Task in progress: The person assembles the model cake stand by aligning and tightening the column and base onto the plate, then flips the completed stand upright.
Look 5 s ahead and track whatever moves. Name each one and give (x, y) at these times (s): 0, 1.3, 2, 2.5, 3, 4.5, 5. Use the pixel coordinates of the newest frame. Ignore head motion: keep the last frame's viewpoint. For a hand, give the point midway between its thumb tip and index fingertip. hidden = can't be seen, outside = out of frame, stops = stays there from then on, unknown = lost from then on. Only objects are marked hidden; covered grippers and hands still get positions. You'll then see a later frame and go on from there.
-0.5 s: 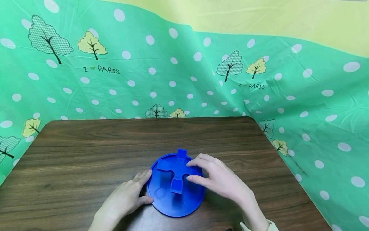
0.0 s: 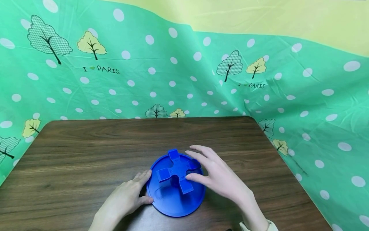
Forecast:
right hand: (191, 167) (189, 172) (187, 180) (185, 178) (186, 178) (203, 167) (202, 170)

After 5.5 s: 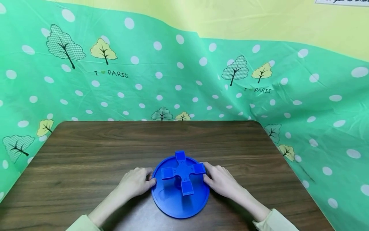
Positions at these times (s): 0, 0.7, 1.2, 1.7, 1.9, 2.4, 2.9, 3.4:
blue plastic cake stand: (182, 181) (182, 168) (181, 160) (181, 154) (181, 153) (180, 153) (179, 155) hidden
left hand: (156, 183) (156, 166) (157, 154) (156, 144) (157, 143) (156, 144) (154, 147) unknown
right hand: (207, 171) (209, 153) (211, 143) (212, 136) (211, 137) (211, 141) (212, 143) unknown

